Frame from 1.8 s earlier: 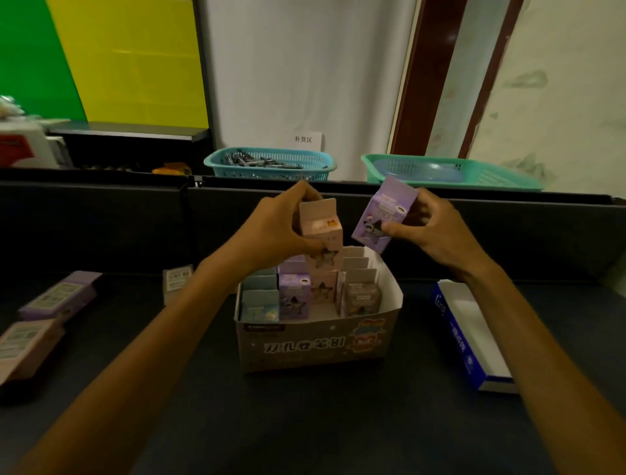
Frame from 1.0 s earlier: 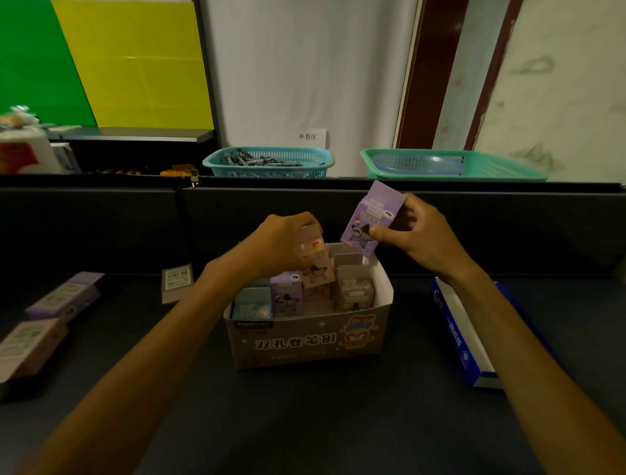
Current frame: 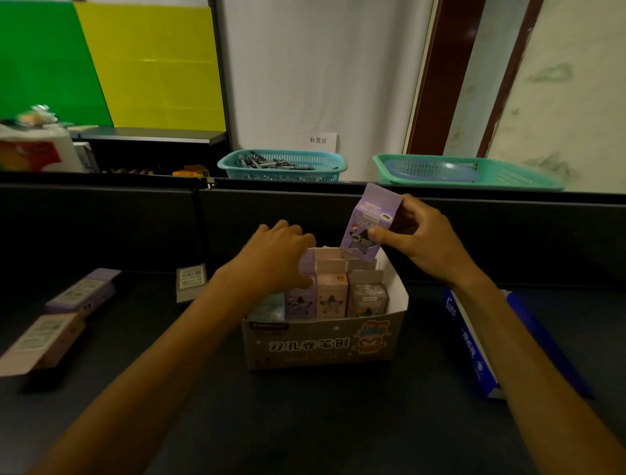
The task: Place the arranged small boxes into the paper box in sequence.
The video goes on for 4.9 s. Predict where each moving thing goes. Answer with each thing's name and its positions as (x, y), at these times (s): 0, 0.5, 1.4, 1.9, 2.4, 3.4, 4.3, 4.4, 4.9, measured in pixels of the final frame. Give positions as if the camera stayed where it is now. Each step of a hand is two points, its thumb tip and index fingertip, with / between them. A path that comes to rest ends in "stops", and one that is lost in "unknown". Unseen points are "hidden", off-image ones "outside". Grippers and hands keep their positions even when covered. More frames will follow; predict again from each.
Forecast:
purple small box with star window: (370, 223) (308, 285) (301, 298) stops
purple small box with star window: (83, 295) (83, 295) (83, 295) (83, 295) (83, 295) (90, 286) (59, 243) (66, 237) (152, 219)
brown small box with star window: (192, 282) (192, 282) (192, 282) (192, 282) (192, 282) (164, 280) (116, 248) (107, 239) (252, 222)
left hand: (316, 276)/(318, 234) (245, 258)/(242, 217) (243, 281)/(237, 241) (240, 282)/(231, 244) (171, 296)/(169, 258) (97, 303)/(94, 266) (73, 257)/(77, 225) (80, 253)/(86, 218) (175, 234)/(176, 205)
right hand: (369, 228)/(376, 204) (309, 291)/(306, 258) (300, 307)/(300, 278) (300, 291)/(300, 259) (252, 258)/(247, 230) (163, 295)/(180, 263) (124, 250)/(148, 234) (116, 240)/(144, 222) (256, 208)/(281, 193)

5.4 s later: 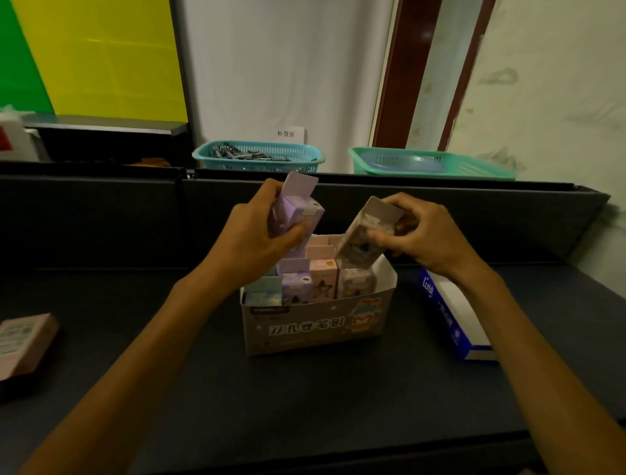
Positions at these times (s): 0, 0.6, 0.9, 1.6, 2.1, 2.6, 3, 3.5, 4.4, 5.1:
purple small box with star window: (296, 215) (312, 233) (315, 237) (318, 261) (302, 283) (302, 290) (301, 292) stops
brown small box with star window: (367, 234) (365, 273) (360, 279) (361, 287) stops
pink small box with star window: (22, 345) (22, 345) (22, 345) (22, 345) (22, 345) (22, 345) (22, 345) (22, 345) (15, 352) (66, 310)
pink small box with star window: (221, 268) (221, 268) (221, 268) (221, 268) (221, 268) (221, 268) (221, 268) (221, 268) (220, 269) (208, 282)
left hand: (307, 225)/(297, 194) (317, 240)/(314, 207) (319, 245)/(315, 207) (326, 264)/(329, 217) (311, 291)/(316, 255) (306, 297)/(311, 270) (305, 297)/(307, 269) (246, 263)/(238, 224) (57, 337)/(61, 296) (85, 313)/(81, 275)
right hand: (369, 234)/(372, 208) (361, 276)/(353, 255) (363, 287)/(352, 263) (348, 254)/(343, 230) (343, 257)/(341, 230) (343, 260)/(341, 233) (346, 265)/(343, 236) (310, 269)/(306, 237) (171, 293)/(183, 253) (175, 287)/(201, 255)

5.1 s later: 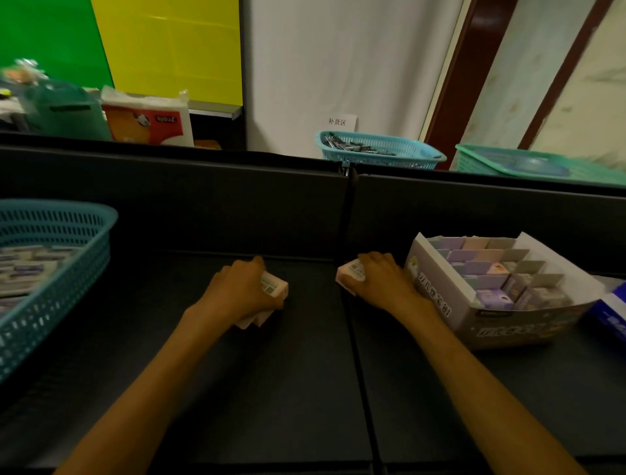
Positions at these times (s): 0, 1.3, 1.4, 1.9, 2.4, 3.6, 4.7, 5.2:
pink small box with star window: (264, 296) (264, 278) (261, 281) (256, 287) (298, 267) (605, 231) (584, 264) (550, 283)
pink small box with star window: (353, 274) (352, 278) (350, 280) (341, 290) (383, 274) (618, 246) (618, 238) (625, 236)
left hand: (281, 299)/(264, 262) (270, 288)/(275, 256) (263, 293)/(269, 261) (252, 284)/(256, 269) (296, 279)/(295, 246) (533, 243)/(523, 206) (533, 262)/(538, 221) (518, 286)/(517, 246)
right hand: (345, 279)/(358, 249) (346, 283)/(358, 249) (344, 286)/(356, 251) (339, 296)/(350, 255) (378, 276)/(384, 236) (577, 220)/(573, 219) (595, 213)/(593, 206) (596, 211)/(592, 204)

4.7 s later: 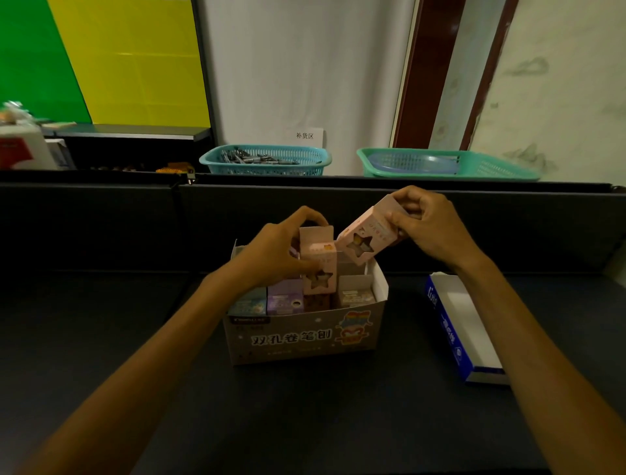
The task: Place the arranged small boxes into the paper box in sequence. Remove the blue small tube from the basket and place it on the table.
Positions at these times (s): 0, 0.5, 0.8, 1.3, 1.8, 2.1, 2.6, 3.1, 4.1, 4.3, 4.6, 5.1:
pink small box with star window: (318, 263) (321, 286) (322, 290) (316, 301) hidden hidden hidden hidden hidden hidden hidden hidden
pink small box with star window: (369, 233) (366, 231) (370, 230) (333, 265) (313, 294) (314, 297) (312, 301) hidden hidden (270, 315) hidden hidden
left hand: (322, 264)/(325, 221) (328, 291)/(330, 248) (328, 295)/(328, 247) (282, 264)/(282, 220) (269, 279)/(268, 233) (270, 289)/(271, 238) (263, 303)/(270, 245) (254, 303)/(266, 249) (122, 307)/(115, 256) (9, 344)/(9, 284) outside outside
right hand: (389, 209)/(387, 202) (384, 207)/(382, 200) (386, 204)/(384, 195) (340, 236)/(333, 224) (314, 271)/(303, 262) (313, 282)/(307, 273) (298, 288)/(292, 263) (288, 304)/(285, 275) (187, 281)/(190, 236) (80, 313)/(90, 261) outside outside

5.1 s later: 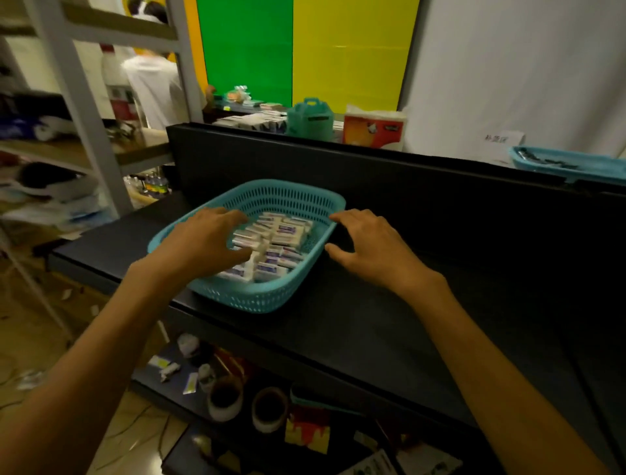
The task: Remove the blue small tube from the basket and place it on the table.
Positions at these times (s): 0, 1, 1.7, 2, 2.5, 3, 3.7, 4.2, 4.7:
bunch of small blue-and-white tubes: (256, 233) (264, 231) (265, 232) (265, 232) (265, 233) (267, 232) (269, 229) (267, 230) (261, 199)
bunch of small blue-and-white tubes: (290, 233) (284, 233) (287, 232) (289, 232) (289, 233) (293, 233) (291, 222) (290, 220) (299, 199)
left hand: (253, 250)/(247, 216) (254, 245)/(283, 227) (253, 248)/(284, 227) (251, 248)/(281, 230) (247, 247)/(288, 223) (252, 248)/(290, 221) (251, 243)/(292, 216) (246, 244)/(292, 218) (251, 221)/(277, 186)
right hand: (325, 245)/(329, 210) (276, 250)/(286, 221) (283, 248)/(289, 221) (286, 248)/(293, 226) (283, 251)/(288, 220) (288, 248)/(288, 227) (286, 238)/(286, 221) (285, 236)/(283, 216) (294, 216)/(293, 195)

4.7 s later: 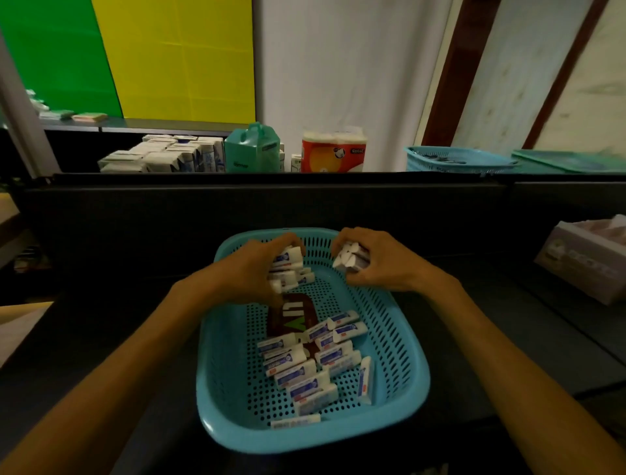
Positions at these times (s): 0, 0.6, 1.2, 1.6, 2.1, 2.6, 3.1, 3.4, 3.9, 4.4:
bunch of small blue-and-white tubes: (288, 269) (599, 302) outside outside outside outside outside outside outside outside
bunch of small blue-and-white tubes: (351, 258) (579, 308) outside outside outside outside outside outside outside outside
left hand: (286, 303)/(306, 249) (454, 312)/(493, 252) outside outside outside outside outside outside outside outside
right hand: (344, 278)/(334, 254) (529, 319)/(521, 291) outside outside outside outside outside outside outside outside

